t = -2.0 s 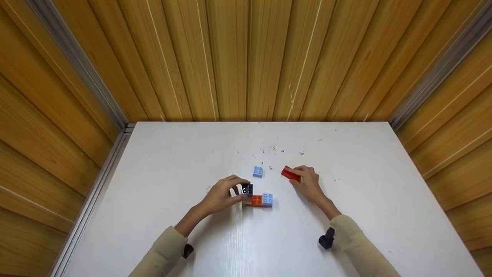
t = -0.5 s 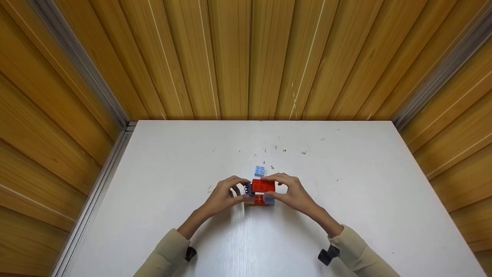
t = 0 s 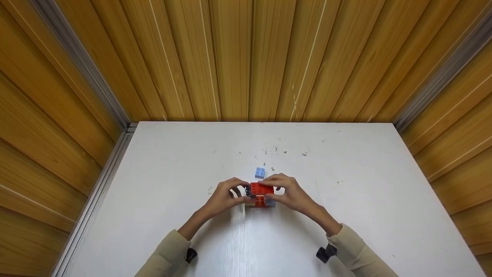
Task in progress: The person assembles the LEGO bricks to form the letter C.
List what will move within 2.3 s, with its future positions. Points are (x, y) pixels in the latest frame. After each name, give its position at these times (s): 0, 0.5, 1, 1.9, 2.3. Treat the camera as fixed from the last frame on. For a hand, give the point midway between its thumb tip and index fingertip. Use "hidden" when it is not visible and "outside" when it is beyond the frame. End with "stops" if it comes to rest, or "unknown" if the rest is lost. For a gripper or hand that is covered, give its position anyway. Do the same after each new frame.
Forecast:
right hand: (266, 192) (266, 192) (265, 193) (267, 182) (271, 166)

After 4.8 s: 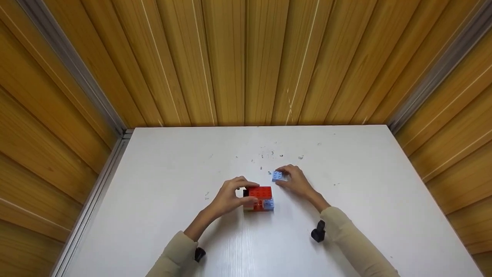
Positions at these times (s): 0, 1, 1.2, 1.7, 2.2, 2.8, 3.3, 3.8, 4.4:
small light blue LEGO brick: (278, 176) (276, 192) stops
left hand: (263, 195) (264, 195) (264, 195) (263, 196) (263, 196) (263, 196) (263, 195) (259, 194) (251, 204)
right hand: (280, 179) (278, 196) (276, 198) (275, 199) (276, 197) (277, 197) (278, 196) (279, 201) (275, 202)

